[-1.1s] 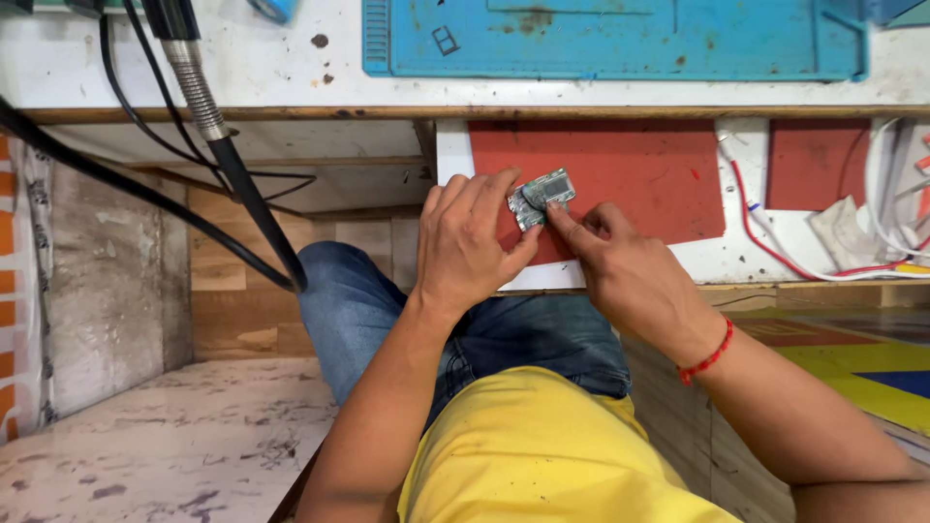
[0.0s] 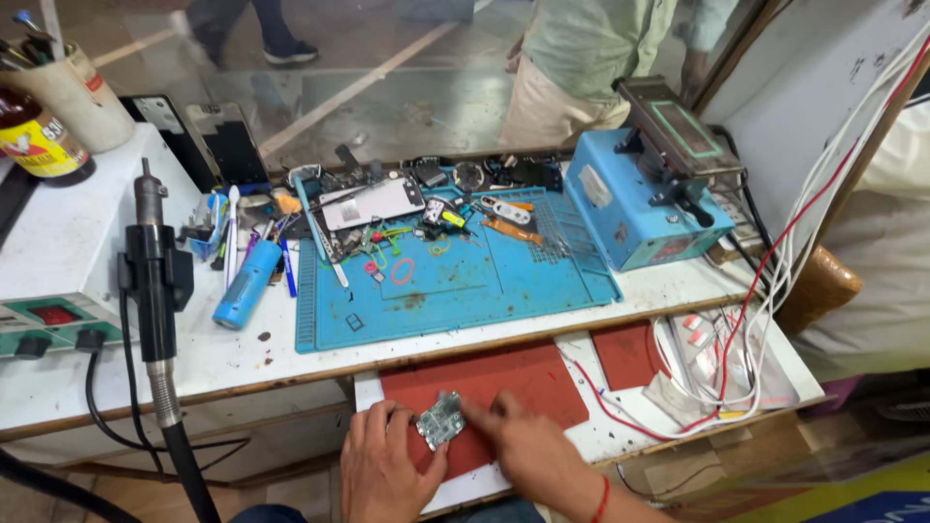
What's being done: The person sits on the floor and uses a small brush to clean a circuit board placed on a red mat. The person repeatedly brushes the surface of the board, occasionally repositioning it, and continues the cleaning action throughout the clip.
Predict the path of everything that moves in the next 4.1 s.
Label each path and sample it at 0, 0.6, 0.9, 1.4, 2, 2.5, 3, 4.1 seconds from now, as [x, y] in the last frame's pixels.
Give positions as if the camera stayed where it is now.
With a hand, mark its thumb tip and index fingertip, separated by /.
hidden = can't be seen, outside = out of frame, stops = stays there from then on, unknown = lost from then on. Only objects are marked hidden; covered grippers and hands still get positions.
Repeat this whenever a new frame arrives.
small green circuit board: [442, 420] [441, 419] [436, 399] [441, 405] [444, 409] stops
small cleaning brush: [458, 405] [447, 413] [435, 409] [447, 400] [451, 397] [447, 404] [440, 423] [453, 391]
left hand: [439, 449]/[413, 412] [442, 442]/[414, 408] [430, 428]/[405, 403] [437, 438]/[411, 414] stops
right hand: [502, 445]/[463, 404] [495, 441]/[455, 402] [476, 442]/[442, 411] [494, 433]/[454, 404] [501, 430]/[462, 398] [491, 431]/[453, 399] [483, 447]/[441, 418] [497, 426]/[462, 395]

